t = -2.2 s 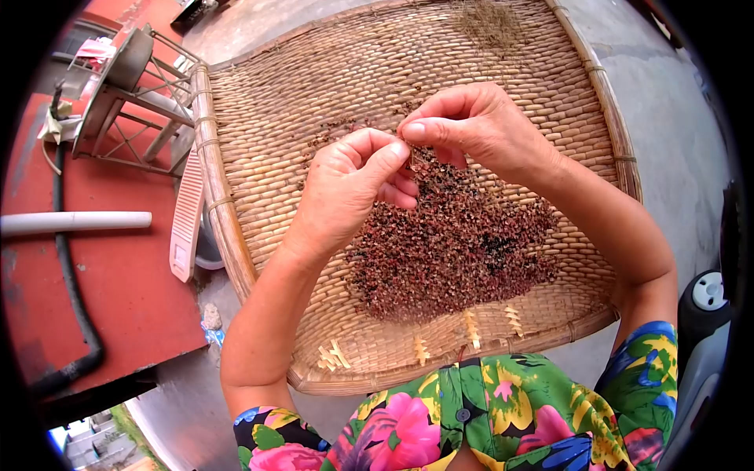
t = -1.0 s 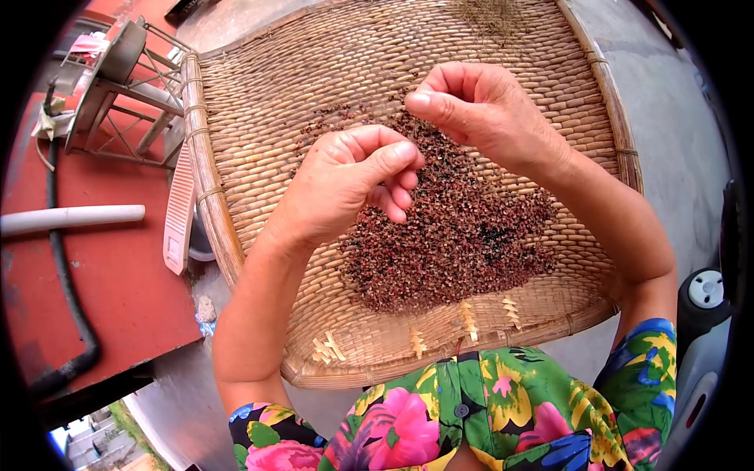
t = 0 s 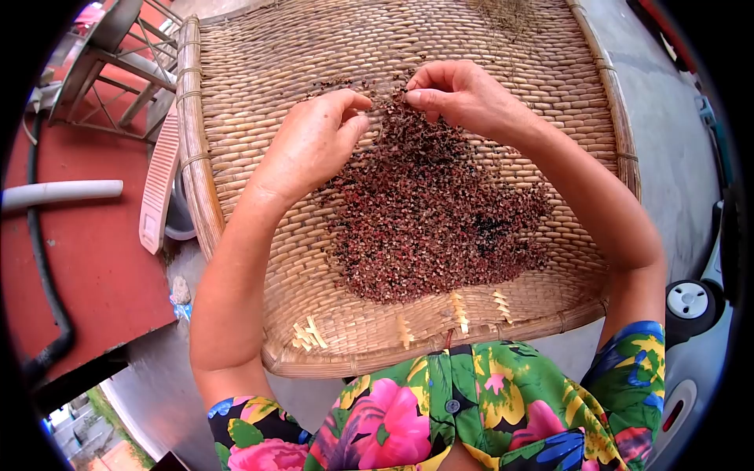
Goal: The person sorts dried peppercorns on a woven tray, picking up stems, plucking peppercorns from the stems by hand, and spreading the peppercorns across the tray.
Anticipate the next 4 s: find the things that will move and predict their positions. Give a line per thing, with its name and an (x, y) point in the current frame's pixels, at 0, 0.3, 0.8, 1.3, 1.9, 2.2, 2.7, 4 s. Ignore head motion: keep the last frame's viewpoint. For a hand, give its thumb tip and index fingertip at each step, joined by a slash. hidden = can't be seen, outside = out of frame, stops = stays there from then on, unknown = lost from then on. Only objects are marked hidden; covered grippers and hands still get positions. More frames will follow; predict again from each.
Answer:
left hand: (362, 119)/(364, 102) (389, 88)/(389, 76) (389, 86)/(395, 83) (386, 78)/(390, 80) (395, 92)/(406, 102) (388, 100)/(409, 110) (412, 101)/(426, 112) (382, 90)/(388, 89)
right hand: (409, 98)/(416, 104) (403, 92)/(415, 110) (405, 84)/(403, 109) (409, 71)/(404, 82) (409, 77)/(406, 97) (411, 65)/(407, 93) (413, 71)/(407, 98) (394, 95)/(399, 103)

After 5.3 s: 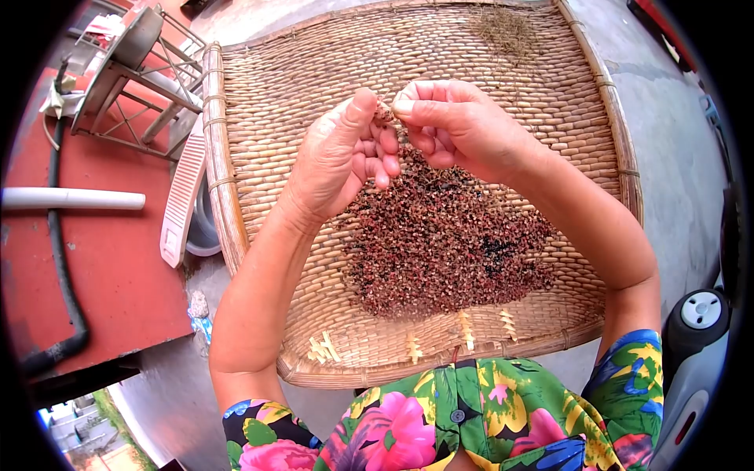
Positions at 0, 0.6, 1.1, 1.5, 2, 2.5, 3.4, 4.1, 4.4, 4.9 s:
left hand: (378, 100)/(393, 122) (381, 113)/(399, 134) (375, 101)/(398, 119) (324, 80)/(401, 91) (322, 87)/(352, 102) (373, 117)/(381, 109) (418, 140)/(427, 147) (415, 136)/(425, 138) (412, 130)/(417, 127) (352, 147)/(352, 141)
right hand: (398, 109)/(404, 128) (401, 96)/(412, 120) (399, 96)/(405, 115) outside (442, 165)/(444, 156) (431, 136)/(440, 145) (436, 103)/(430, 123) (433, 116)/(435, 142) (426, 131)/(427, 152) outside

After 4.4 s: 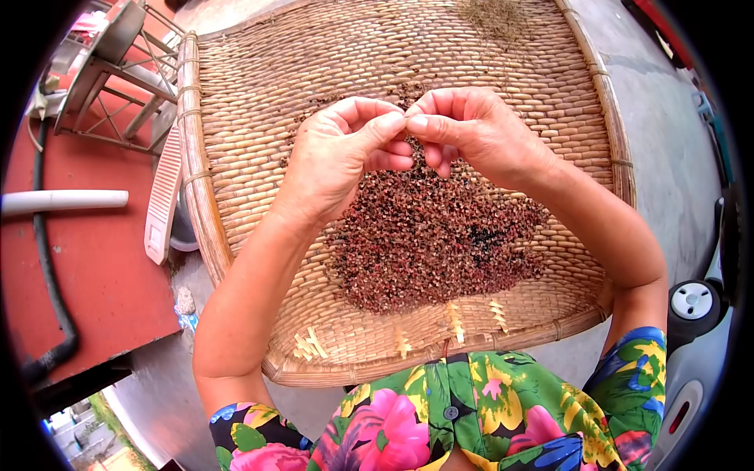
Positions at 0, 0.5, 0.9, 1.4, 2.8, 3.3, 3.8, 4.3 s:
branched peppercorn stem: hidden hidden hidden (400, 104) (394, 103) (386, 94) stops
left hand: (396, 115)/(402, 113) (333, 136)/(333, 129) (342, 132)/(340, 119) (389, 113)/(396, 107) (382, 107)/(398, 118) (366, 97)/(373, 94) stops
right hand: (411, 116)/(412, 139) outside (400, 145)/(401, 141) (407, 102)/(406, 107) (394, 100)/(399, 113) (397, 88)/(396, 99) (395, 93)/(393, 106) (397, 95)/(400, 118)

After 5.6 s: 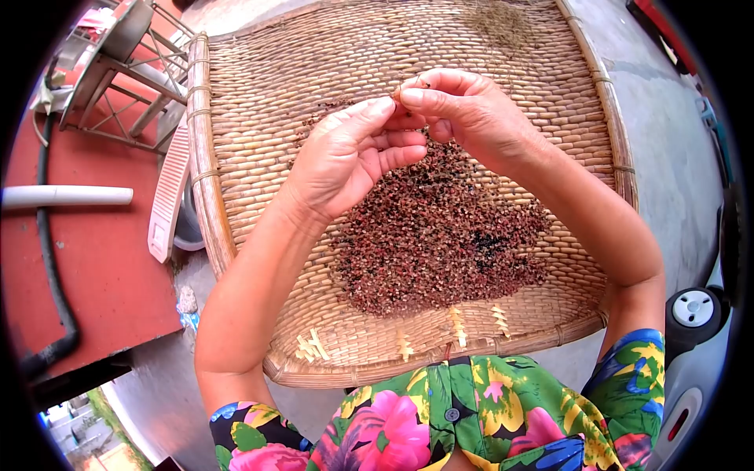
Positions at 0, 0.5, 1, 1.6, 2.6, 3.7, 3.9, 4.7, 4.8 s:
left hand: (381, 101)/(404, 104) (387, 106)/(404, 113) (378, 105)/(404, 113) (381, 104)/(407, 119) (342, 133)/(338, 123) (367, 119)/(378, 127) (366, 119)/(372, 126) (379, 111)/(396, 129) (380, 112)/(394, 128)
right hand: (408, 94)/(400, 98) (410, 99)/(401, 97) (404, 93)/(387, 94) (408, 100)/(403, 96) (401, 178)/(398, 170) (383, 127)/(389, 135) (380, 124)/(388, 136) (387, 104)/(389, 118) (390, 99)/(393, 120)

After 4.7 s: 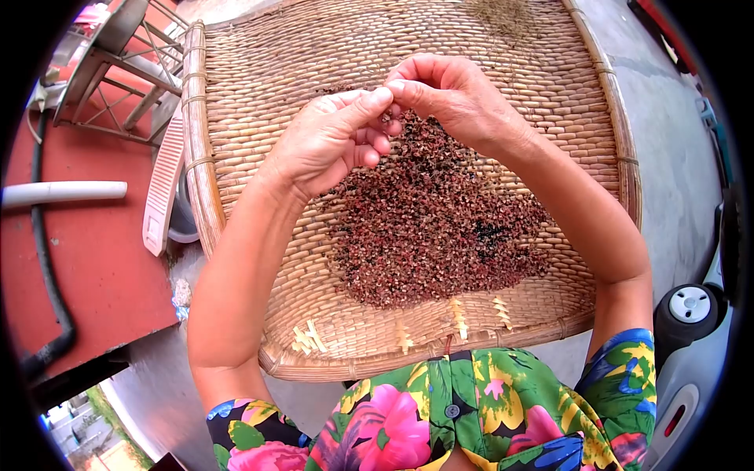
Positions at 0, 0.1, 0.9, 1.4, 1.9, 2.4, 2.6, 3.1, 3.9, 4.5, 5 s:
small peppercorn stem: hidden hidden hidden hidden (402, 176) (403, 143) (401, 139) (400, 125) hidden hidden hidden
small peppercorn stem: hidden hidden hidden hidden hidden hidden hidden hidden hidden (396, 166) (396, 142)
left hand: (380, 92)/(398, 111) (382, 93)/(396, 110) (328, 121)/(323, 118) (349, 116)/(336, 118) (352, 124)/(344, 123) (397, 145)/(402, 149) (403, 142)/(401, 158) (410, 137)/(412, 155) (359, 134)/(356, 148) (353, 133)/(351, 126) (386, 147)/(384, 142)
right hand: (389, 85)/(391, 100) (392, 79)/(396, 101) outside (411, 164)/(408, 155) (409, 170)/(408, 160) (408, 126)/(399, 119) (406, 122)/(399, 112) (405, 117)/(399, 106) (466, 4)/(475, 3) (397, 154)/(404, 153) (395, 138)/(403, 148)

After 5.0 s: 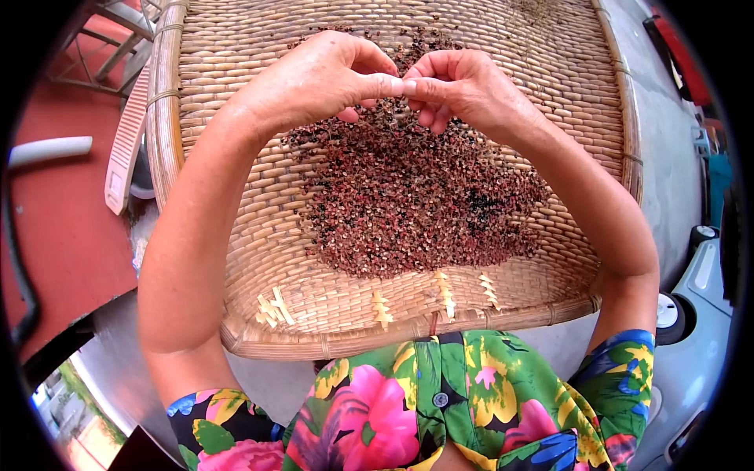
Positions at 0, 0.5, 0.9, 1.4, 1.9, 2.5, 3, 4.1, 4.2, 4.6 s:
small peppercorn stem: (403, 88) (398, 85) (399, 74) (402, 81) hidden hidden hidden hidden hidden hidden
left hand: (392, 91)/(388, 87) (396, 85)/(393, 84) (393, 79)/(391, 77) (384, 77)/(372, 94) (374, 51)/(367, 38) (384, 68)/(375, 55) (423, 88)/(420, 90) (416, 72)/(417, 74) stops
right hand: (404, 83)/(409, 97) (407, 73)/(412, 94) (407, 68)/(406, 91) (415, 69)/(425, 86) outside (420, 144)/(415, 128) (424, 93)/(421, 97) (437, 71)/(420, 84) (430, 82)/(426, 99) (426, 89)/(429, 99)

